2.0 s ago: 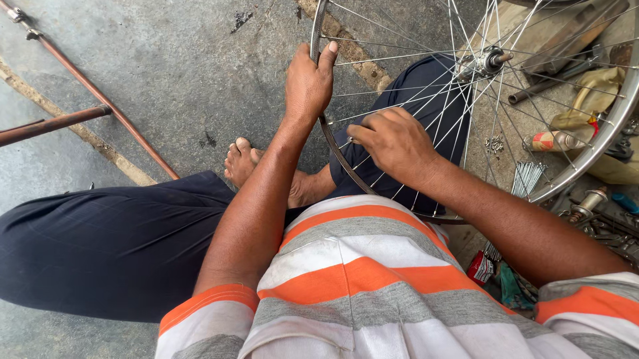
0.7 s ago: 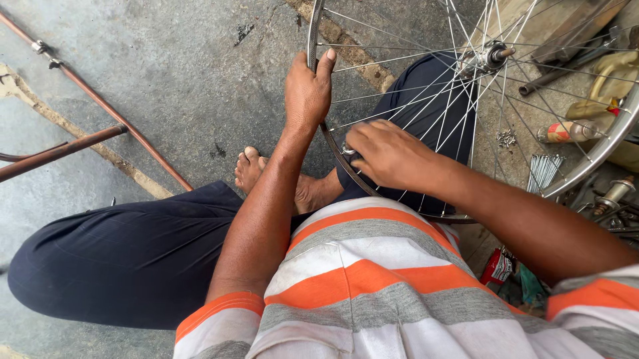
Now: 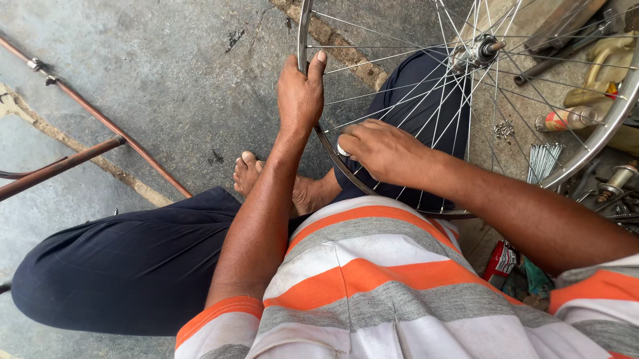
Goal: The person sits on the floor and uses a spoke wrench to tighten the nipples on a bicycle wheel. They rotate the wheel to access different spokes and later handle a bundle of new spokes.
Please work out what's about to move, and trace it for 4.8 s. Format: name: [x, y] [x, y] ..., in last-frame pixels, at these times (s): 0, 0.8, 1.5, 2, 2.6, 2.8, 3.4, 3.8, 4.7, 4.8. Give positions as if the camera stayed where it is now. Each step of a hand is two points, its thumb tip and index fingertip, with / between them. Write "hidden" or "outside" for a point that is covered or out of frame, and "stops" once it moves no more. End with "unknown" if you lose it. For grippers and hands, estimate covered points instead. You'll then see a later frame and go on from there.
spoked bicycle wheel: [474, 55] [477, 54] [474, 56] [469, 45] [466, 46] stops
round metal spoke wrench: [342, 149] [343, 149] [344, 149] [369, 177] [352, 156] stops
right hand: [348, 154]/[345, 146] [338, 147]/[345, 149] [348, 155]/[350, 153] [379, 187]/[382, 180] [351, 156]/[357, 152] [356, 157]/[359, 151] [357, 166]/[349, 146] [359, 168]/[353, 157] [358, 162]/[354, 155] [362, 173]/[360, 159]

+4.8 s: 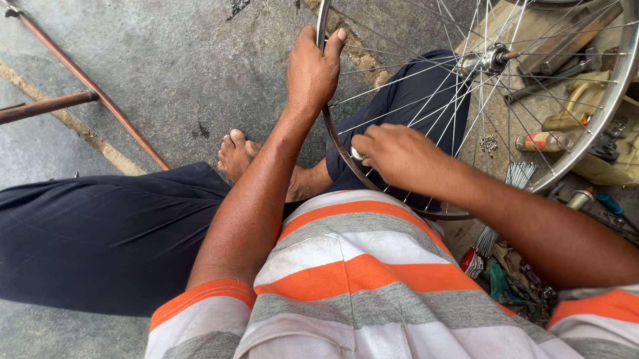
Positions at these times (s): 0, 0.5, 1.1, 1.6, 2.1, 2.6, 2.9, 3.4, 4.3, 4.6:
spoked bicycle wheel: [485, 61] [490, 65] [491, 68] [495, 64] [491, 68] [493, 70] [494, 68] [493, 71] [489, 62] [493, 61]
round metal spoke wrench: [357, 153] [361, 155] [360, 159] [361, 156] [361, 154] [373, 141] [361, 132] hidden hidden [345, 127]
left hand: [342, 31]/[324, 49] [345, 34]/[327, 50] [345, 35]/[326, 51] [346, 35]/[329, 53] [346, 37]/[328, 55] [347, 36]/[328, 54] [344, 36]/[328, 53] [342, 36]/[332, 55] [318, 20]/[324, 58] [330, 22]/[330, 58]
right hand: [366, 170]/[368, 156] [368, 169]/[361, 148] [365, 150]/[363, 138] [367, 159]/[359, 142] [367, 176]/[372, 163] [379, 145]/[380, 138] [364, 135]/[363, 126] [357, 142]/[359, 138] [373, 114]/[372, 110] [347, 126]/[350, 121]

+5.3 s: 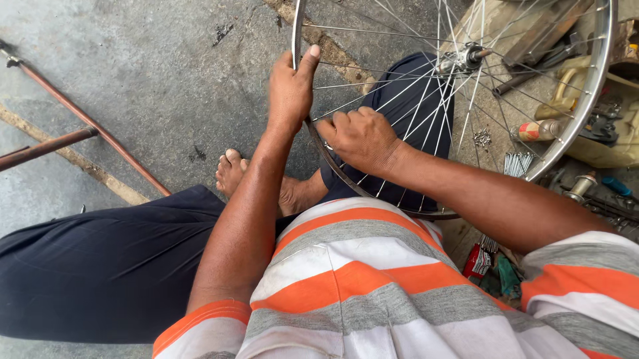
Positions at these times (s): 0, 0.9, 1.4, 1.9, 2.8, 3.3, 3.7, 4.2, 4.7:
round metal spoke wrench: hidden [330, 141] [329, 142] [332, 146] [338, 154] stops
right hand: [336, 132]/[335, 130] [338, 157]/[338, 145] [336, 157]/[335, 137] [349, 177]/[348, 171] [343, 162]/[334, 140] [335, 154]/[337, 151] [343, 146]/[339, 140] [350, 159]/[338, 143] [348, 166]/[344, 156]

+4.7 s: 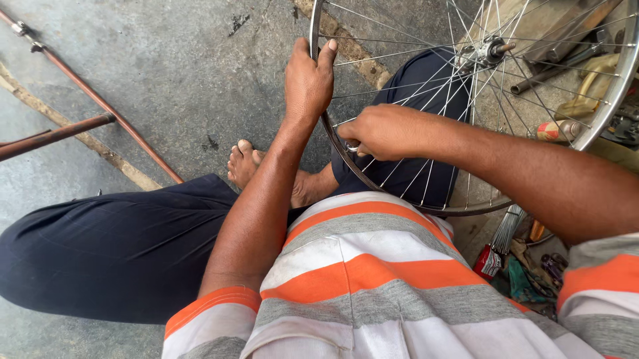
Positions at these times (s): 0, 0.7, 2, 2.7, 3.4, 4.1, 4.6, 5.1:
spoked bicycle wheel: [481, 56] [479, 54] [475, 53] [475, 50] [478, 50] [480, 59] [458, 46] [462, 51]
round metal spoke wrench: [352, 147] [348, 148] hidden [345, 142] [346, 131] [346, 122] [346, 129] [347, 138]
left hand: [330, 44]/[317, 62] [327, 41]/[316, 59] [325, 40]/[315, 57] [326, 42]/[317, 56] [329, 44]/[313, 57] [338, 33]/[322, 44] [312, 48]/[301, 57] [317, 46]/[306, 60]
right hand: [361, 161]/[358, 150] [360, 159]/[352, 144] [379, 136]/[366, 128] [347, 148]/[346, 139] [345, 148]/[349, 143] [333, 111]/[338, 103] [348, 133]/[352, 124] [354, 142]/[346, 132]

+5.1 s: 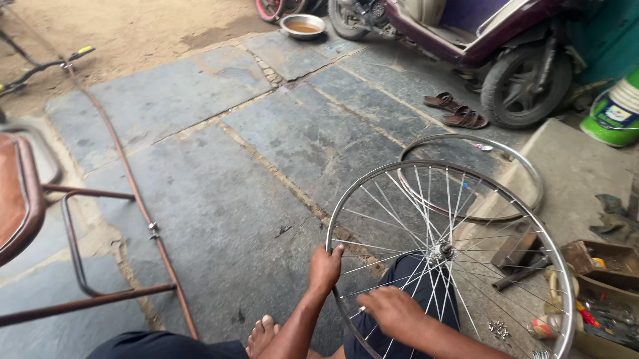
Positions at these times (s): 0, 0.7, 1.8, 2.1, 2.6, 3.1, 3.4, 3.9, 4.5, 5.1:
right hand: [368, 312]/[362, 303] [360, 317]/[355, 302] [355, 303]/[353, 295] [358, 311]/[354, 294] [362, 311]/[361, 298] [360, 313]/[355, 298] [358, 308]/[355, 298] [359, 312]/[356, 300] stops

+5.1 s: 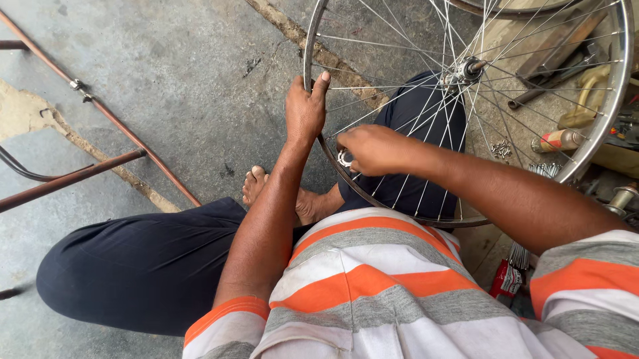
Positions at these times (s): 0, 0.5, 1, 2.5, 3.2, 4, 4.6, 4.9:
spoked bicycle wheel: [463, 75] [465, 72] [463, 75] [462, 69] [464, 65] [463, 59] [464, 48] [460, 50]
left hand: [327, 74]/[318, 92] [327, 74]/[316, 93] [327, 75]/[316, 93] [321, 72]/[315, 90] [322, 71]/[314, 87] [321, 63]/[311, 82] [317, 58]/[314, 76] [317, 62]/[314, 77]
right hand: [352, 163]/[345, 146] [350, 164]/[348, 149] [351, 164]/[342, 148] [350, 165]/[350, 152] [348, 160]/[341, 146] [353, 149]/[350, 144] [352, 156]/[354, 155] [366, 152]/[363, 149]

